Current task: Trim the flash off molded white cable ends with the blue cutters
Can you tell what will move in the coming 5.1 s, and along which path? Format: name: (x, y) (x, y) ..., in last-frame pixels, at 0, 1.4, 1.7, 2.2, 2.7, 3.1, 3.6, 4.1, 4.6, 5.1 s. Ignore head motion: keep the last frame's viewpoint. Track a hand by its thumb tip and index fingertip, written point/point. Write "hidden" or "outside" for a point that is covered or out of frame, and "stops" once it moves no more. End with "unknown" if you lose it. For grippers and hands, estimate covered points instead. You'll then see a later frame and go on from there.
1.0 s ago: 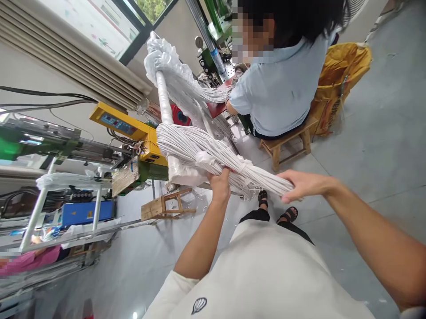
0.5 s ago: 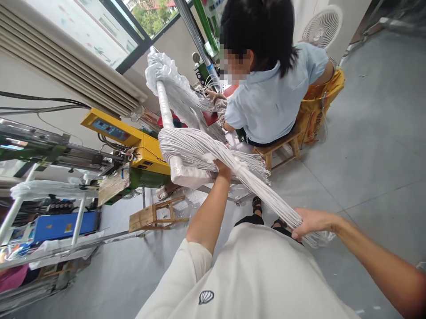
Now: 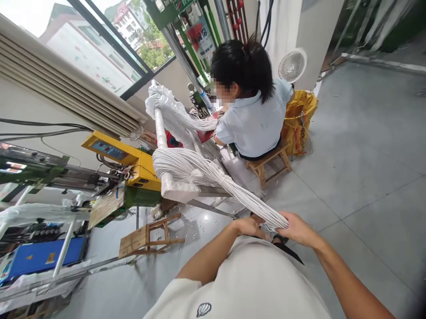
bundle of white cables: (210, 170) (214, 172) (201, 171) (200, 172) (196, 169) (195, 171) (192, 171) (190, 172) (194, 170) (194, 170)
right hand: (278, 231)/(275, 225) (316, 208)/(312, 210) (267, 225)/(266, 215) (279, 211)/(277, 211) (263, 200)/(264, 203) (238, 203)/(244, 211) unknown

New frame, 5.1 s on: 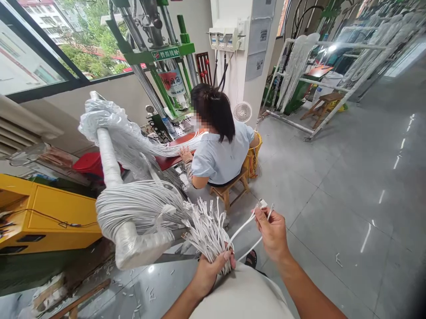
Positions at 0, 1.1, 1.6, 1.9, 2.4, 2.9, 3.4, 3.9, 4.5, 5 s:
left hand: (229, 250)/(232, 255) (229, 208)/(229, 213) (252, 226)/(252, 232) (255, 226)/(250, 231) (247, 227)/(244, 240) (246, 226)/(242, 241) (242, 228)/(239, 238) (242, 256)/(242, 258) (237, 245)/(235, 256) (239, 250)/(235, 261)

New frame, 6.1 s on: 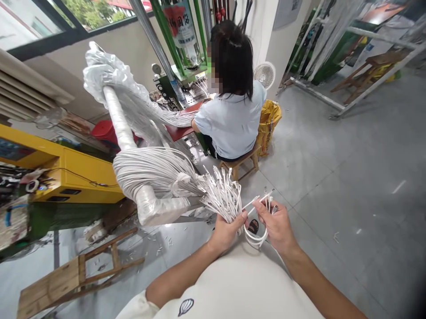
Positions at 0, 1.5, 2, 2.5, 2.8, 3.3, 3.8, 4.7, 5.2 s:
bundle of white cables: (183, 182) (182, 181) (182, 181) (182, 181) (183, 181) (183, 180) (185, 182) (190, 181) (151, 172)
left hand: (247, 212)/(245, 224) (254, 208)/(253, 203) (251, 212)/(254, 210) (250, 214)/(250, 210) (244, 210)/(246, 209) (240, 204)/(242, 205) (253, 210)/(250, 208) (264, 219)/(255, 194) (140, 199)/(116, 170)
right hand: (255, 203)/(258, 210) (255, 202)/(255, 203) (264, 195)/(264, 203) (255, 195)/(256, 197) (260, 197)/(259, 198) (274, 202)/(273, 201) (277, 202)/(273, 201) unknown

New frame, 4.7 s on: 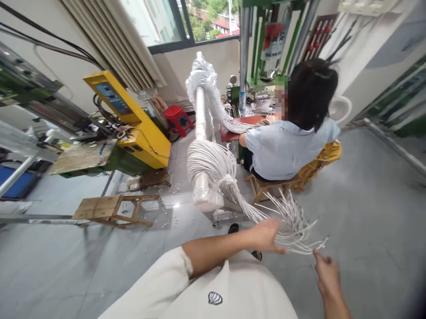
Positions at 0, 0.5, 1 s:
bundle of white cables: (228, 183) (208, 164) (203, 151)
left hand: (292, 262)/(287, 228) (194, 181)/(185, 151) (193, 163)/(190, 148)

